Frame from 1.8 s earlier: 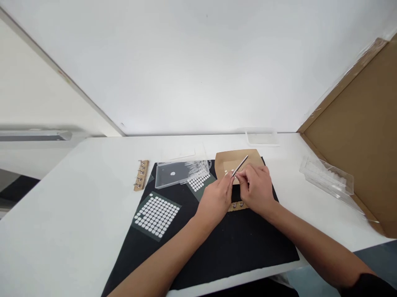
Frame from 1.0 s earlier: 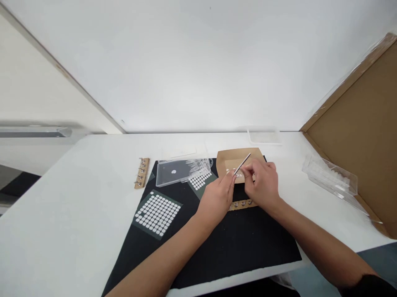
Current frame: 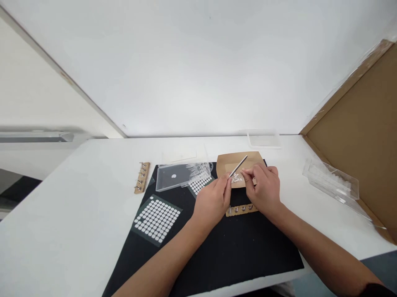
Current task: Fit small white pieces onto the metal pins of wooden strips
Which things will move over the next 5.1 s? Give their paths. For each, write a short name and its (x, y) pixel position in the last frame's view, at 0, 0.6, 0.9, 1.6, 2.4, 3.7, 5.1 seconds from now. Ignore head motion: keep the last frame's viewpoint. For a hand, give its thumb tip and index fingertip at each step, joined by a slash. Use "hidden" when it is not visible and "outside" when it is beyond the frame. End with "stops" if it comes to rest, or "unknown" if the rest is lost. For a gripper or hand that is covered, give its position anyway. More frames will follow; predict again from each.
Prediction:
black curved nail file: (236, 168) (226, 166) (228, 166) (231, 170) (232, 171) (224, 166) (182, 161)
clear artificial nail tip: (239, 172) (236, 182) (236, 183) (239, 185) (238, 191) (237, 205) hidden
left hand: (229, 181)/(231, 177) (233, 182)/(234, 182) (234, 183)/(234, 183) (238, 187)/(238, 191) (236, 188)/(236, 193) (227, 184)/(229, 189) (191, 170)/(188, 169)
right hand: (244, 171)/(246, 179) (240, 183)/(243, 190) (239, 187)/(242, 194) (236, 188)/(240, 182) (235, 197)/(240, 188) (232, 221)/(240, 204) (232, 214)/(240, 210)

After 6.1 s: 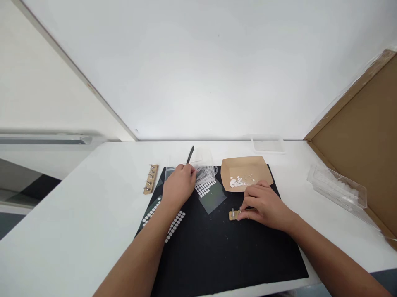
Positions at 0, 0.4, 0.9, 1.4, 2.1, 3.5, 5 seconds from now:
black curved nail file: (189, 161) (190, 161) (191, 158) (192, 157) (232, 170) (238, 175) (246, 180)
clear artificial nail tip: hidden hidden (201, 167) (202, 167) (239, 184) (244, 197) (243, 189)
left hand: (195, 171)/(193, 174) (196, 173)/(195, 173) (198, 171)/(200, 170) (199, 169)/(199, 167) (237, 186)/(235, 186) (244, 198)/(238, 205) (237, 195)/(241, 183)
right hand: (236, 218)/(244, 211) (239, 214)/(249, 206) (247, 193)/(257, 201) (247, 193)/(257, 202) (243, 196)/(241, 186) (245, 197)/(247, 199) (248, 189)/(245, 187)

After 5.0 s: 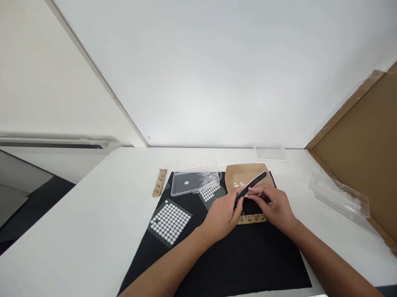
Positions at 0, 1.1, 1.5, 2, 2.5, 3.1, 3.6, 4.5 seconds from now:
clear artificial nail tip: (247, 194) (250, 186) (252, 181) (247, 186) (246, 186) (246, 184) (244, 187) (250, 179)
left hand: (241, 199)/(244, 188) (242, 195)/(243, 193) (241, 193)/(242, 193) (241, 192)/(242, 192) (240, 191)/(242, 192) (241, 191)/(241, 192) stops
right hand: (251, 194)/(249, 192) (253, 184)/(254, 190) (253, 181)/(254, 189) (250, 181)/(253, 190) (249, 182)/(252, 191) (249, 180)/(253, 189) (248, 181)/(252, 190) (250, 178)/(254, 188)

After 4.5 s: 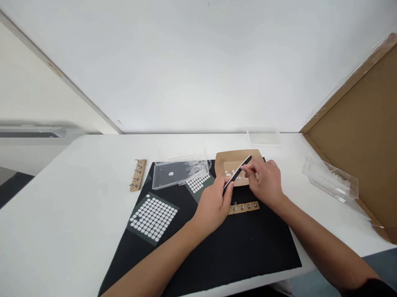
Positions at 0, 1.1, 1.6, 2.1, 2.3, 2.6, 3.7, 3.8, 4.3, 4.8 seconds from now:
black curved nail file: (236, 174) (238, 175) (237, 170) (233, 171) (235, 172) (239, 176) (230, 171) stops
clear artificial nail tip: (242, 168) (241, 172) (239, 185) (240, 188) (241, 192) (243, 195) (242, 203) stops
left hand: (231, 184)/(232, 186) (232, 185)/(233, 187) (229, 185)/(234, 181) (236, 188)/(239, 190) (239, 191)/(240, 193) (243, 195)/(243, 199) (232, 188)/(230, 196) stops
right hand: (242, 168)/(246, 178) (244, 169)/(246, 177) (240, 185)/(250, 192) (247, 193)/(247, 201) (245, 196)/(251, 204) (242, 197)/(251, 205) (239, 223)/(247, 204) (239, 223)/(246, 203) (238, 224)/(246, 204) (238, 220)/(246, 205)

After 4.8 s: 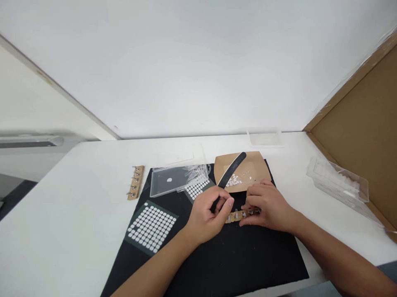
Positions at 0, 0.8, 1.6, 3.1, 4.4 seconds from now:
black curved nail file: (227, 175) (175, 162) (176, 161) (239, 180) (242, 181)
clear artificial nail tip: hidden hidden (190, 173) (246, 185) (246, 181)
left hand: (231, 197)/(230, 205) (188, 173)/(183, 175) (190, 174)/(187, 178) (231, 194)/(231, 177) (233, 195)/(240, 184)
right hand: (239, 227)/(247, 211) (241, 214)/(250, 214) (244, 206)/(251, 205) (248, 185)/(248, 188) (250, 181)/(249, 184)

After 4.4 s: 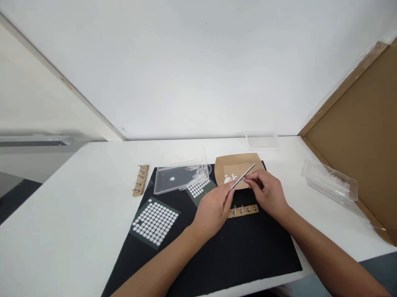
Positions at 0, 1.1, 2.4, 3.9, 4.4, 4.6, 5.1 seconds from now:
clear artificial nail tip: (244, 179) (244, 172) (236, 179) (238, 176) (239, 175) (237, 177) (236, 180)

